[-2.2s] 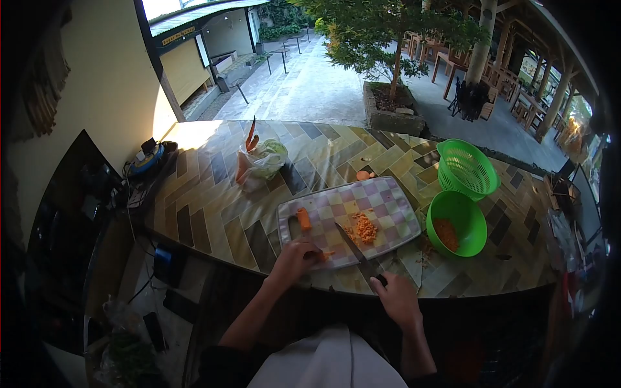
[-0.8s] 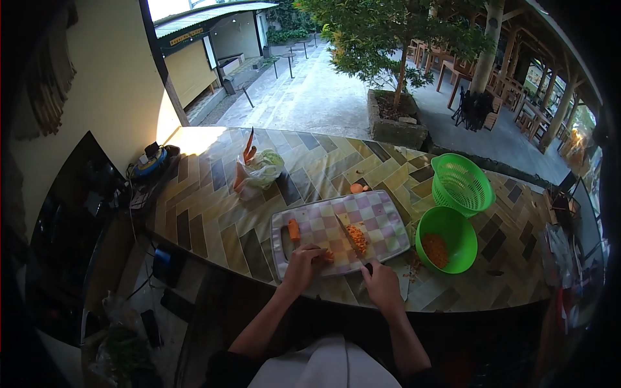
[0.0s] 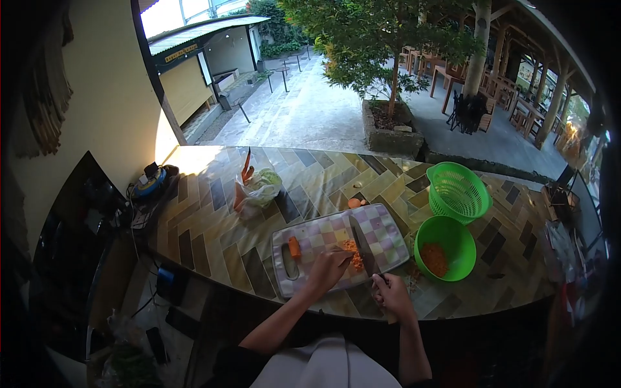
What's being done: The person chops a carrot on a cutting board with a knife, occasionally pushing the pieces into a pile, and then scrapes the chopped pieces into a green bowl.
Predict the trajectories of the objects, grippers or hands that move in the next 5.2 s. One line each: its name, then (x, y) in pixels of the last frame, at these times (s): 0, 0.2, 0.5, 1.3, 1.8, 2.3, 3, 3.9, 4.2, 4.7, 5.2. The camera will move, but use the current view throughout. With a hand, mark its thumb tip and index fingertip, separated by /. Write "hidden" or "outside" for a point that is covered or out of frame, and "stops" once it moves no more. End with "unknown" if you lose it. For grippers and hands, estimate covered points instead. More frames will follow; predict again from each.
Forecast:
kitchen knife: (367, 254) (369, 253) (371, 252) (342, 270) (341, 271) (339, 273) stops
left hand: (348, 259)/(351, 254) (360, 254)/(362, 243) (357, 268)/(357, 260) (313, 277)/(316, 270) (322, 274)/(324, 266) stops
right hand: (374, 275)/(374, 289) (375, 273)/(375, 286) (375, 270)/(374, 284) (355, 292)/(364, 293) (350, 295)/(360, 296) (349, 296)/(359, 296) (350, 294)/(359, 294) (353, 297)/(363, 298) stops

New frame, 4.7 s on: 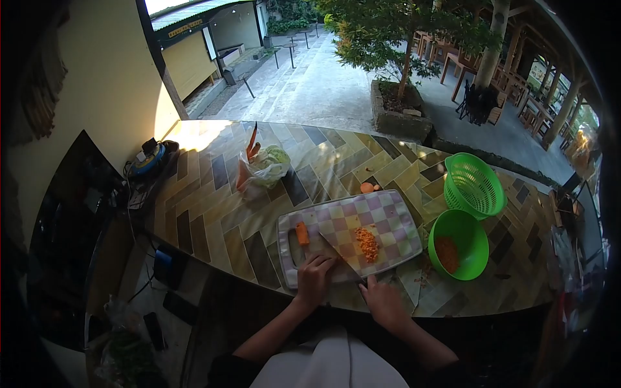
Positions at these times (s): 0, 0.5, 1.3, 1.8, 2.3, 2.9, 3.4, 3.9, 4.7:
kitchen knife: (345, 262) (346, 265) (346, 262) (342, 264) (342, 262) (337, 264) (335, 263) (334, 262) (365, 256)
left hand: (333, 267)/(336, 258) (333, 266)/(333, 259) (332, 265)/(332, 260) (327, 270)/(330, 260) (328, 268)/(331, 261) (329, 266)/(328, 259) (328, 264)/(324, 260) (326, 264)/(324, 261) (348, 251)/(352, 246)
right hand: (360, 287)/(372, 288) (361, 290)/(373, 292) (361, 287)/(372, 290) (358, 290)/(369, 290) (357, 287)/(368, 287) (352, 286)/(362, 286) (351, 292)/(362, 292) (351, 289)/(362, 289) (372, 283)/(380, 287)

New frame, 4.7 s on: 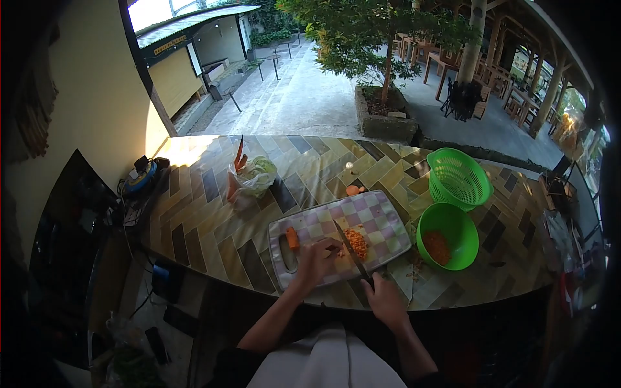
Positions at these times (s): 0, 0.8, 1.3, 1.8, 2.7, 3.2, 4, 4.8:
kitchen knife: (354, 255) (364, 252) (368, 253) (364, 253) (349, 254) (346, 258) (337, 262) (354, 257)
carrot chunk: (292, 238) (292, 238) (292, 238) (292, 238) (304, 249) (321, 262) (323, 257) hidden
left hand: (337, 252)/(340, 246) (357, 260)/(360, 252) (351, 252)/(350, 246) (357, 252)/(353, 243) (307, 255)/(300, 234) (304, 263)/(325, 250) (325, 265)/(328, 252) (357, 271)/(362, 254)
right hand: (363, 281)/(372, 284) (369, 272)/(371, 285) (372, 272)/(374, 287) (370, 274)/(371, 288) (357, 278)/(360, 288) (357, 284)/(360, 293) (348, 289)/(356, 288) (366, 286)/(376, 281)

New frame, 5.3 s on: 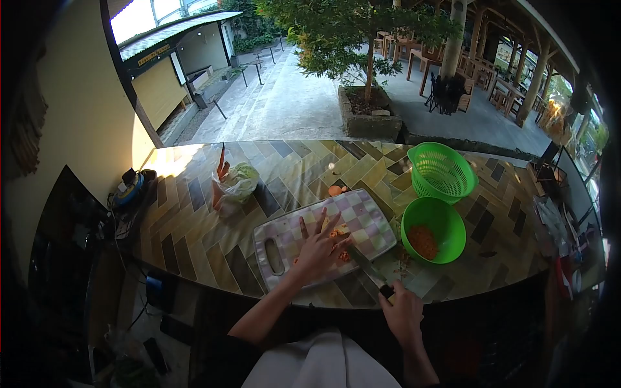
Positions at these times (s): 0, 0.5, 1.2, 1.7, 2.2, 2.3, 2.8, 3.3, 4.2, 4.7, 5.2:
kitchen knife: (366, 265) (369, 256) (324, 263) (365, 253) (354, 252) (354, 252) (361, 243) (404, 234) (447, 236) (444, 236) (442, 231)
carrot chunk: hidden (314, 242) (310, 259) (309, 255) (301, 255) stops
pile of diced carrot: (342, 243) (342, 243) (342, 243) (342, 243) (338, 241) (338, 241) (349, 230) (396, 217) (339, 244) stops
left hand: (348, 243)/(348, 237) (323, 241)/(321, 235) (306, 263)/(308, 251) (318, 255)/(318, 236) (335, 254)/(341, 235) (337, 256)/(341, 235) (348, 244)/(350, 226) (392, 229)/(398, 210) (435, 241)/(438, 236) (430, 244)/(435, 238) (412, 237)/(413, 230)
right hand: (381, 296)/(391, 291) (378, 288)/(382, 296) (339, 288)/(349, 291) (371, 267)/(373, 278) (361, 270)/(364, 281) (360, 270)/(362, 281) (370, 259)/(369, 270) (411, 251)/(409, 264) (450, 264)/(452, 264) (448, 261)/(449, 264) (442, 255)/(443, 261)

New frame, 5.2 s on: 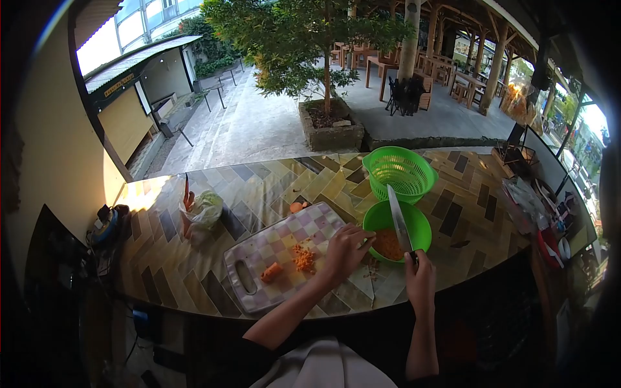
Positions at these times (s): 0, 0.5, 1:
kitchen knife: (403, 231) (334, 262) (329, 254)
left hand: (371, 241)/(372, 234) (301, 275)/(298, 253) (293, 260)/(294, 240)
right hand: (406, 254)/(409, 259) (348, 274)/(355, 279) (344, 264)/(350, 265)

